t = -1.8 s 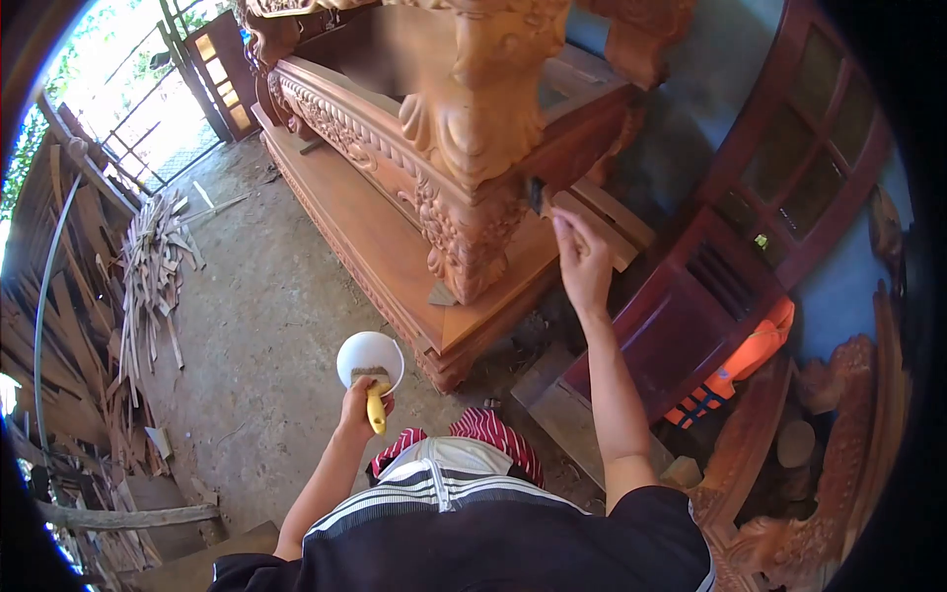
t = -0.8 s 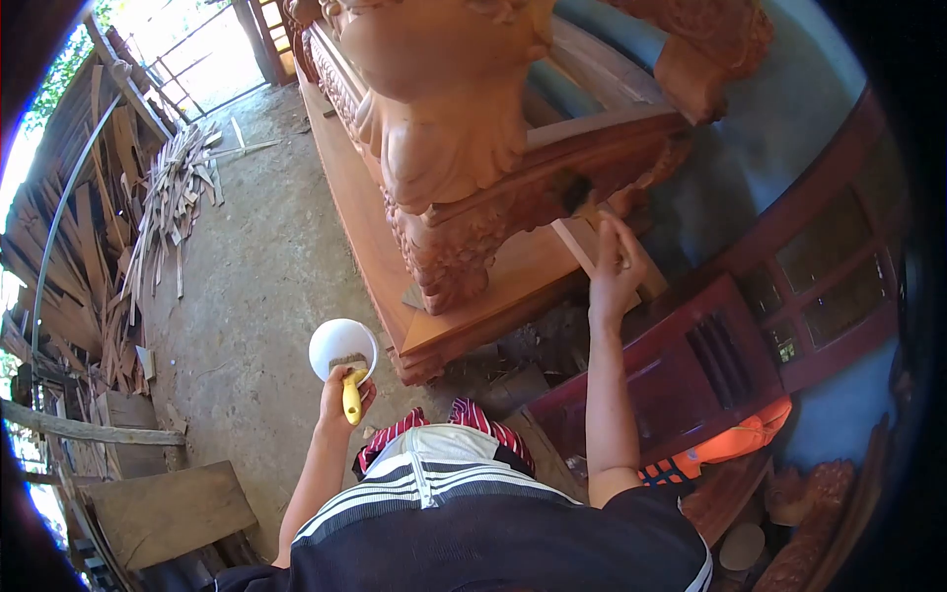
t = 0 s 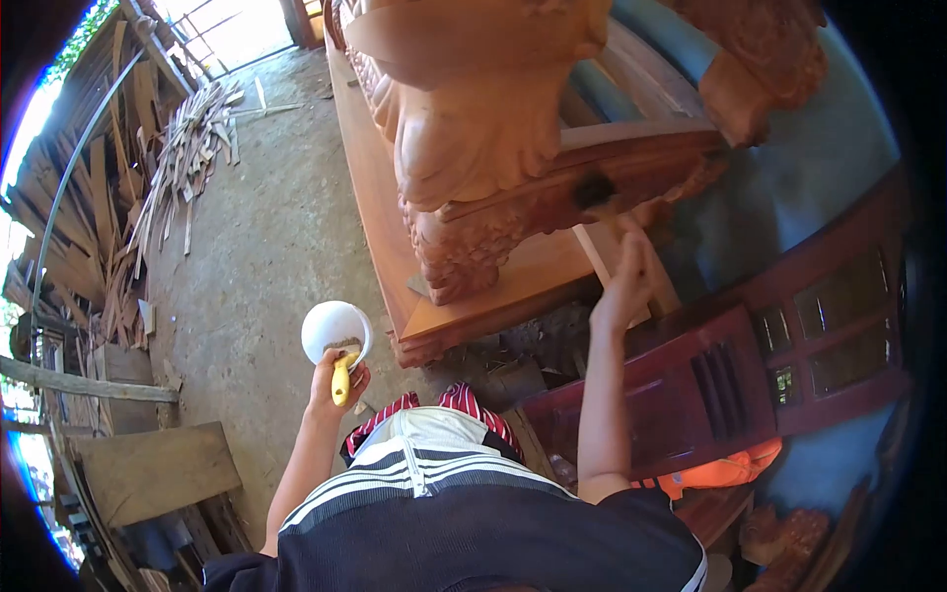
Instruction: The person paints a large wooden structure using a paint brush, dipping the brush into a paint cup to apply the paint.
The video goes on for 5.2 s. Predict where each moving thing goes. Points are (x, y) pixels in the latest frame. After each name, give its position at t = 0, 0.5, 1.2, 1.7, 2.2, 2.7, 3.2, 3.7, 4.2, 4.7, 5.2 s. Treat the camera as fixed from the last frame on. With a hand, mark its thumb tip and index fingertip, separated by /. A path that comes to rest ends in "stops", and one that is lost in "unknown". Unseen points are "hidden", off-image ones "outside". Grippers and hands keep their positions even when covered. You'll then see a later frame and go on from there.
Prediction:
white plastic paint cup: (336, 333) (345, 328) (303, 320) (291, 319) (310, 318) (342, 304) (343, 300) (356, 299) (371, 293) (356, 299) (376, 297)
yellow-handled paint brush: (342, 371) (349, 369) (303, 357) (284, 354) (302, 349) (332, 340) (335, 336) (348, 335) (363, 330) (346, 335) (354, 335)
wooden-handled paint brush: (608, 212) (536, 242) (431, 303) (422, 329) (441, 320) (493, 307) (585, 251) (690, 189) (616, 198) (585, 217) (451, 289)
left hand: (340, 350)/(348, 351) (348, 346)/(357, 347) (304, 337)/(310, 339) (289, 334)/(297, 338) (305, 331)/(316, 334) (339, 321)/(349, 324) (341, 314)/(353, 316) (353, 314)/(361, 314) (369, 307)/(380, 309) (353, 314)/(365, 314) (363, 312)/(373, 316)
right hand: (632, 239)/(622, 224) (563, 271)/(548, 253) (456, 337)/(454, 322) (449, 349)/(445, 333) (473, 337)/(468, 325) (517, 325)/(509, 314) (601, 278)/(593, 266) (698, 202)/(696, 197) (649, 231)/(642, 217) (575, 276)/(574, 255) (469, 329)/(469, 308)

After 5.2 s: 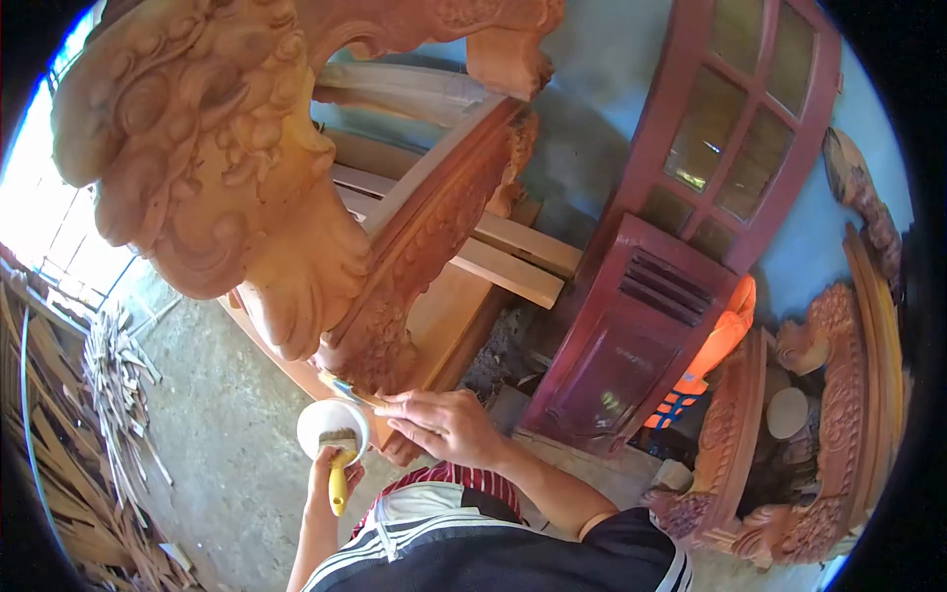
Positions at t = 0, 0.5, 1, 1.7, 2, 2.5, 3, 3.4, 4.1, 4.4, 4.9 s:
white plastic paint cup: (333, 431) (339, 440) (330, 441) (325, 446) (306, 468) (291, 490) (276, 519) (273, 515) (221, 449) (229, 400) (207, 378)
yellow-handled paint brush: (339, 471) (339, 486) (340, 478) (336, 484) (323, 501) (309, 523) (294, 547) (294, 545) (235, 477) (235, 432) (203, 407)
wooden-handled paint brush: (365, 398) (364, 444) (331, 319) (176, 243) (82, 218) hidden hidden hidden hidden (72, 342) (84, 324)
left hand: (331, 449)/(342, 446) (341, 461)/(349, 455) (335, 458)/(340, 450) (329, 465)/(336, 454) (312, 484)/(316, 475) (297, 506)/(300, 497) (283, 533)/(286, 524) (280, 530)/(283, 522) (226, 463)/(229, 457) (229, 414)/(234, 408) (203, 390)/(210, 385)
right hand: (399, 418)/(388, 403) (366, 465)/(364, 454) (385, 397)/(360, 371) (299, 389)/(241, 371) (218, 382)/(146, 367) unknown

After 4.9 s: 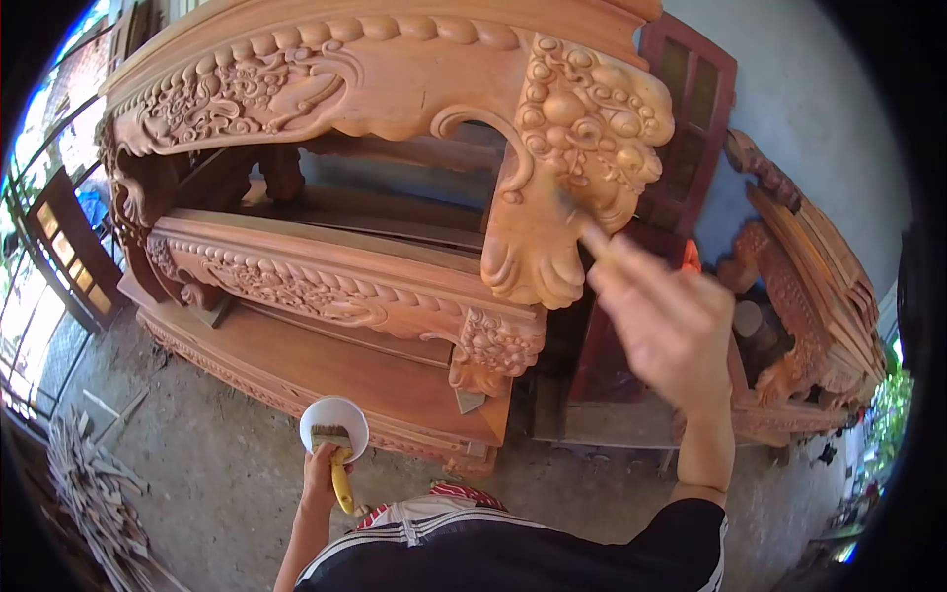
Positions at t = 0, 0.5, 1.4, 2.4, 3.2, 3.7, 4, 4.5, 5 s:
white plastic paint cup: (334, 429) (296, 428) (253, 438) (259, 436) (271, 435) (282, 422) (289, 416) (315, 406) (318, 402)
yellow-handled paint brush: (337, 466) (295, 463) (255, 471) (259, 471) (268, 469) (278, 457) (283, 449) (303, 441) (304, 438)
wooden-handled paint brush: (593, 237) (525, 282) (428, 151) (530, 361) (469, 362) (437, 363) (452, 354) (542, 365) (514, 390)
left hand: (335, 445)/(337, 438) (294, 443)/(299, 436) (251, 453)/(258, 446) (256, 450)/(262, 447) (267, 448)/(275, 448) (277, 437)/(286, 437) (285, 428)/(295, 428) (308, 418)/(317, 420) (311, 416)/(321, 416)
right hand: (624, 295)/(619, 272) (552, 323)/(541, 302) (436, 225)/(431, 205) (533, 370)/(536, 363) (464, 386)/(465, 376) (445, 391)/(448, 382) (449, 390)/(452, 382) (538, 386)/(538, 377) (511, 409)/(508, 400)

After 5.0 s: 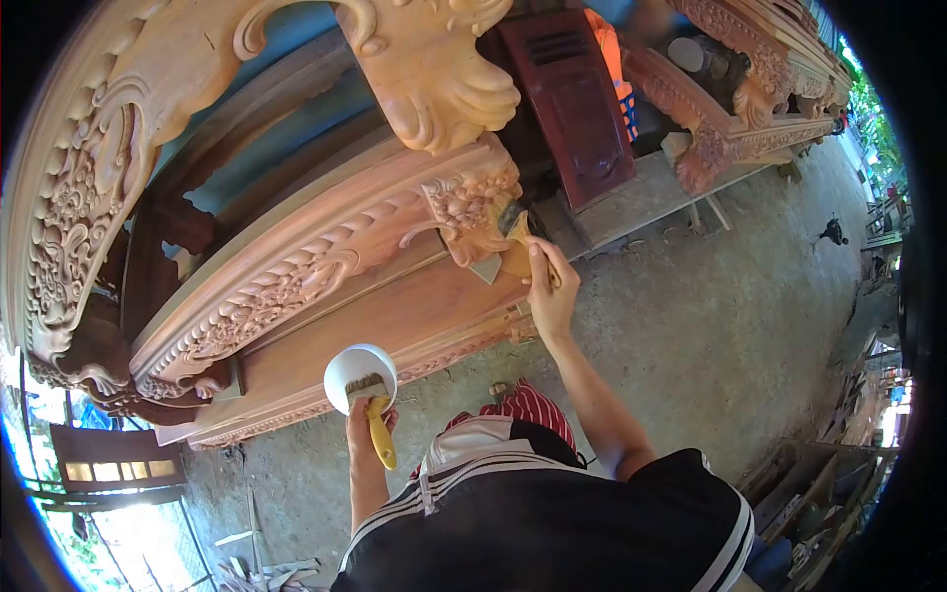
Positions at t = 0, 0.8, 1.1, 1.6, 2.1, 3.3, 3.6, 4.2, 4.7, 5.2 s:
white plastic paint cup: (361, 379) (364, 379) (359, 399) (362, 388) (353, 394) (369, 373) (364, 386) (377, 385) (315, 407) (296, 405)
yellow-handled paint brush: (376, 419) (380, 419) (377, 434) (379, 427) (373, 430) (384, 415) (383, 425) (395, 421) (333, 438) (312, 436)
wooden-handled paint brush: (519, 231) (501, 257) (467, 257) (507, 267) (519, 243) (518, 266) (486, 272) (389, 361) (411, 212) (401, 217)
left hand: (365, 396)/(373, 388) (369, 398)/(377, 390) (363, 413)/(372, 405) (365, 403)/(373, 397) (360, 408)/(369, 402) (372, 390)/(382, 385) (370, 401)/(379, 396) (379, 397)/(372, 388) (319, 420)/(320, 412) (301, 418)/(304, 411)
right hand: (530, 250)/(521, 244) (516, 263)/(510, 259) (490, 266)/(484, 263) (512, 265)/(507, 264) (536, 245)/(534, 243) (529, 268)/(525, 264) (517, 272)/(509, 270) (414, 348)/(408, 350) (409, 241)/(408, 222) (398, 238)/(395, 219)

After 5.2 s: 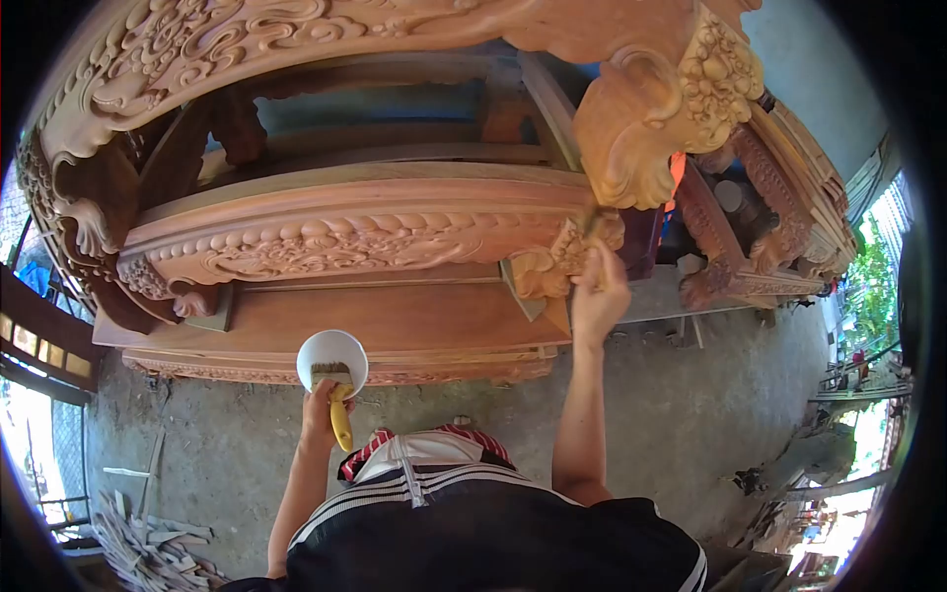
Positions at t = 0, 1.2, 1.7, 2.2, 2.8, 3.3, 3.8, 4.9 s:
white plastic paint cup: (331, 366) (316, 372) (247, 414) (259, 400) (268, 359) (216, 348) (222, 329) (242, 322)
yellow-handled paint brush: (337, 406) (328, 411) (264, 447) (277, 433) (279, 396) (219, 386) (214, 366) (231, 357)
wooden-handled paint brush: (595, 240) (358, 205) (376, 232) (289, 266) (429, 259) (406, 278) (422, 286) (439, 278)
left hand: (334, 382)/(335, 375) (316, 388)/(318, 380) (251, 428)/(255, 422) (261, 413)/(264, 408) (268, 373)/(272, 369) (217, 362)/(223, 358) (215, 343)/(225, 343) (234, 332)/(243, 334)
right hand: (585, 253)/(586, 238) (359, 240)/(353, 228) (386, 246)/(385, 232) (309, 274)/(303, 263) (425, 289)/(422, 274) (391, 293)/(397, 282) (426, 303)/(429, 293) (436, 302)/(437, 292)

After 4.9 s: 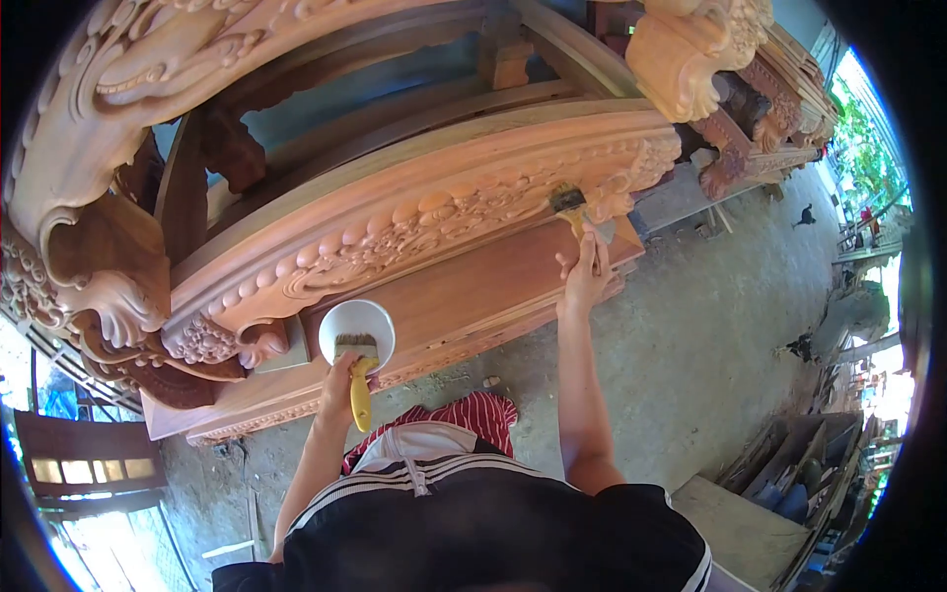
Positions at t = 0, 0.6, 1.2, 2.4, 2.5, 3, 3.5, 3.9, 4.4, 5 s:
white plastic paint cup: (357, 337) (330, 361) (298, 373) (308, 367) (316, 361) (314, 361) (320, 374) (291, 397) (286, 414) (298, 429)
yellow-handled paint brush: (358, 380) (339, 401) (310, 412) (318, 407) (323, 402) (327, 399) (329, 414) (306, 432) (304, 447) (320, 463)
wooden-handled paint brush: (576, 216) (412, 296) (360, 321) (391, 277) (421, 259) (436, 249) (311, 362) (256, 308) (407, 237) (389, 273)
left hand: (353, 352)/(362, 351) (329, 376)/(338, 372) (299, 390)/(306, 384) (309, 384)/(318, 380) (313, 378)/(323, 374) (314, 377)/(322, 372) (316, 392)/(315, 380) (291, 412)/(294, 404) (288, 427)/(291, 419) (303, 444)/(308, 436)
right hand: (582, 238)/(575, 229) (457, 292)/(449, 284) (402, 320)/(395, 309) (417, 299)/(414, 284) (443, 282)/(440, 267) (454, 267)/(452, 253) (329, 356)/(328, 346) (281, 324)/(276, 310) (401, 260)/(407, 240) (407, 289)/(398, 276)

